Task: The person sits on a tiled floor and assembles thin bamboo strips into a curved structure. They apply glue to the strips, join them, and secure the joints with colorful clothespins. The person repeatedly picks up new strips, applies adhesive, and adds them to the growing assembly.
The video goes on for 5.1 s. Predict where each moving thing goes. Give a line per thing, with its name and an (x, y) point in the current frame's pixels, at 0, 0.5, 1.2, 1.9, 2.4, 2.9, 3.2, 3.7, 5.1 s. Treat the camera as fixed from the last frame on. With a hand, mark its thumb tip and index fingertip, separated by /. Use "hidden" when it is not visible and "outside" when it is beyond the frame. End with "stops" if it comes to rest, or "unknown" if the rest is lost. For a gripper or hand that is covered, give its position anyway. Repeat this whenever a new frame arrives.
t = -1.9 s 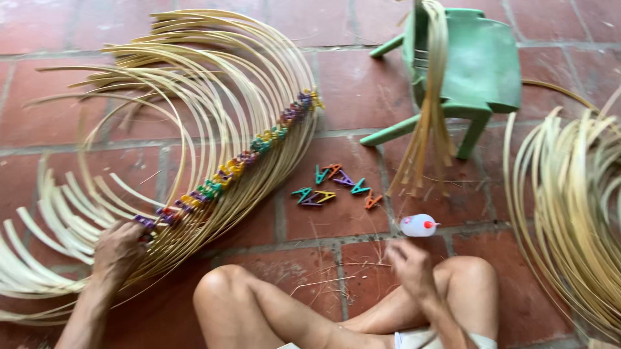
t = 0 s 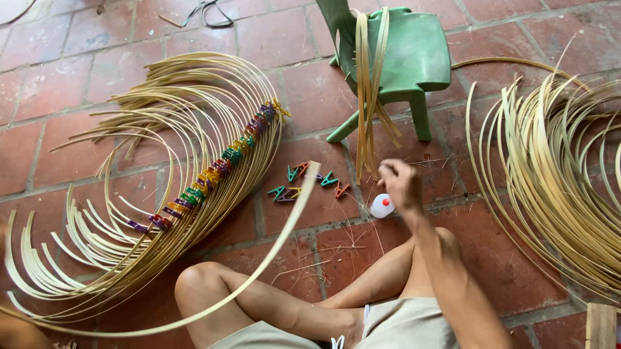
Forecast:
pale curved bamboo strip: (228, 299) (262, 243) (246, 236) (253, 241) (257, 237) (262, 233) (262, 226) (268, 240) (292, 261)
greenish-tan bamboo strip: hidden (375, 74) (324, 138) (221, 152) (245, 142) (270, 144) (273, 141) (276, 152) (279, 176)
left hand: outside (209, 298)/(211, 269) (271, 304)/(267, 282) (248, 290)/(243, 265) (258, 283)/(254, 261) (279, 275)/(273, 254) (283, 276)/(275, 253) (294, 296)/(285, 271) (311, 325)/(304, 289)
right hand: (378, 170)/(376, 166) (361, 129)/(362, 135) (331, 133)/(327, 131) (231, 178)/(233, 179) (251, 202)/(245, 180) (280, 253)/(267, 184) (282, 249)/(269, 188) (291, 246)/(282, 195) (364, 196)/(385, 178)

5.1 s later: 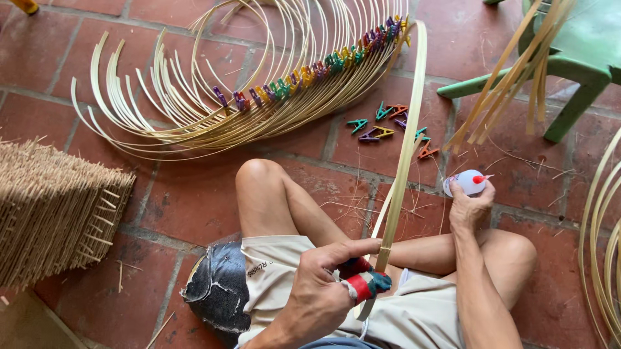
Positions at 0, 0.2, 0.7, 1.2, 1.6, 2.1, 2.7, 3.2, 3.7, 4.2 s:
white glue bottle with red cap: (467, 183) (470, 197) (516, 280) (528, 289) (502, 260) (477, 189) stops
orange clothespin: (427, 152) (427, 152) (427, 152) (427, 152) (427, 152) (427, 152) (427, 152) (418, 148) (425, 190) (441, 292)
pale curved bamboo strip: (382, 213) (379, 206) (384, 202) (385, 202) (385, 199) (410, 198) (404, 199) (389, 222) (411, 188) (397, 210)
greenish-tan bamboo strip: (414, 116) (414, 115) (451, 121) (459, 124) (446, 120) (410, 128) (386, 134) (371, 132) (409, 118) (472, 116)
left hand: (381, 285)/(382, 246) (386, 285)/(388, 244) (409, 300)/(416, 251) (414, 303)/(421, 256) (404, 296)/(407, 248) (373, 293)/(376, 256) (344, 300)/(355, 266) (328, 313)/(349, 301) (356, 314)/(364, 272) (399, 317)/(410, 278)
right hand: (449, 176)/(485, 168) (454, 209)/(489, 183) (499, 309)/(501, 251) (547, 335)/(502, 264) (490, 277)/(501, 237) (462, 192)/(495, 179) (425, 161)/(429, 158) (427, 152)/(428, 130) (418, 170)/(420, 159) (463, 302)/(454, 276)

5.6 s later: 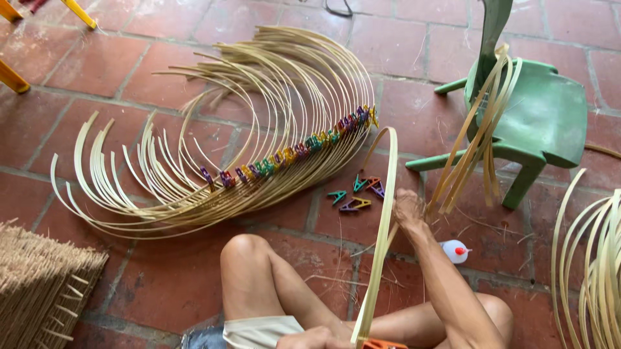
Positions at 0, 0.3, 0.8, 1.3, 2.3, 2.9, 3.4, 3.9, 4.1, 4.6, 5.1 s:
orange clothespin: (384, 344) outside outside outside outside outside (148, 325) hidden hidden hidden hidden
teal clothespin: hidden (469, 216) outside outside (423, 212) outside outside (115, 123) (182, 166) (203, 182) (203, 182)
pale curved bamboo strip: (392, 235) (379, 281) (410, 267) (361, 346) (379, 270) outside (287, 305) outside (12, 159) hidden hidden
greenish-tan bamboo strip: (388, 204) (418, 211) (462, 229) (410, 192) (378, 195) (365, 194) (72, 173) (153, 92) (228, 126) hidden hidden
left hand: outside outside outside outside outside outside outside/(89, 334) (123, 135)/(126, 141) (171, 175)/(176, 180) (171, 197)/(180, 186) (221, 190)/(232, 190)
right hand: (384, 189)/(395, 195) (469, 218)/(467, 187) outside outside/(330, 327) (428, 202)/(430, 183) outside/(250, 304) unknown

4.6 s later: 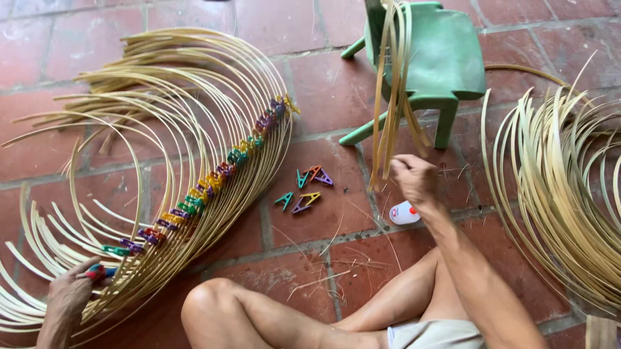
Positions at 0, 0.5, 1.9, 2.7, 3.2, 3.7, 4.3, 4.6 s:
pale curved bamboo strip: hidden hidden (309, 227) (286, 245) (287, 245) (293, 255) (286, 259) (283, 261)
golden bamboo strip: hidden (344, 80) (413, 41) (302, 145) (316, 150) (338, 163) (325, 173) (314, 189)
left hand: (94, 270)/(101, 253) (142, 246)/(159, 238) (303, 322)/(295, 288) (303, 314)/(300, 285) (307, 315)/(307, 288) (326, 320)/(325, 295) (317, 325)/(315, 303) (308, 338)/(306, 312)
right hand: (394, 161)/(395, 157) (353, 180)/(350, 181) (393, 155)/(395, 146) (313, 233)/(305, 211) (325, 265)/(312, 227) (338, 283)/(335, 244) (329, 288)/(326, 250) (323, 300)/(318, 262)

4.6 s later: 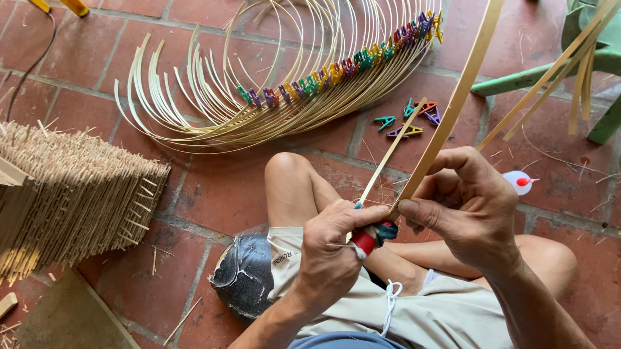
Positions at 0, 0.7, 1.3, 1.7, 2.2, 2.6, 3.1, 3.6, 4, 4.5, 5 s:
white glue bottle with red cap: (517, 183) (517, 183) (517, 183) (517, 194) (523, 205) (534, 253) (548, 265) (553, 266) (513, 192) (497, 187) (497, 187)
pale curved bamboo strip: (388, 153) (396, 123) (401, 180) (406, 185) (390, 160) (385, 166) (380, 169) (381, 168) (388, 159) (403, 184) (410, 149)
golden bamboo strip: (462, 89) (389, 65) (409, 96) (412, 111) (457, 89) (470, 100) (475, 110) (477, 110) (452, 93) (399, 103) (405, 115)
left hand: (377, 231)/(389, 205) (347, 216)/(353, 187) (366, 253)/(373, 222) (373, 265)/(380, 230) (398, 256)/(411, 211) (411, 261)/(419, 213) (406, 265)/(423, 216) (407, 263)/(421, 214) (396, 253)/(402, 213) (358, 278)/(364, 232) (367, 276)/(374, 240)
right hand: (409, 206)/(422, 169) (366, 196)/(356, 170) (413, 227)/(412, 202) (494, 190)/(543, 194) (506, 221)/(546, 189) (513, 282)/(529, 224) (543, 288)/(524, 231) (545, 290)/(526, 222) (499, 210)/(530, 173) (453, 216)/(463, 210) (416, 151)/(418, 149)

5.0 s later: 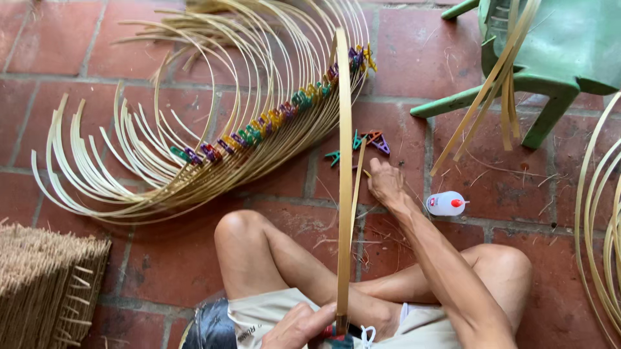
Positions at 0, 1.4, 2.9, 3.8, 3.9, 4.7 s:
yellow clothespin: hidden (381, 306) (404, 336) hidden hidden hidden
purple clothespin: (346, 166) (346, 166) (306, 323) hidden hidden (175, 174)
pale curved bamboo strip: (356, 189) (342, 214) (357, 187) (25, 89) outside hidden
golden bamboo strip: (345, 155) (382, 161) (396, 121) hidden hidden hidden
left hand: (336, 332)/(335, 295) (355, 328)/(358, 293) (342, 327)/(360, 306) unknown
right hand: (369, 172)/(371, 169) (397, 322)/(383, 278) (313, 329)/(285, 268) (375, 263)/(374, 252) (375, 261)/(374, 250) (387, 247)/(384, 241)

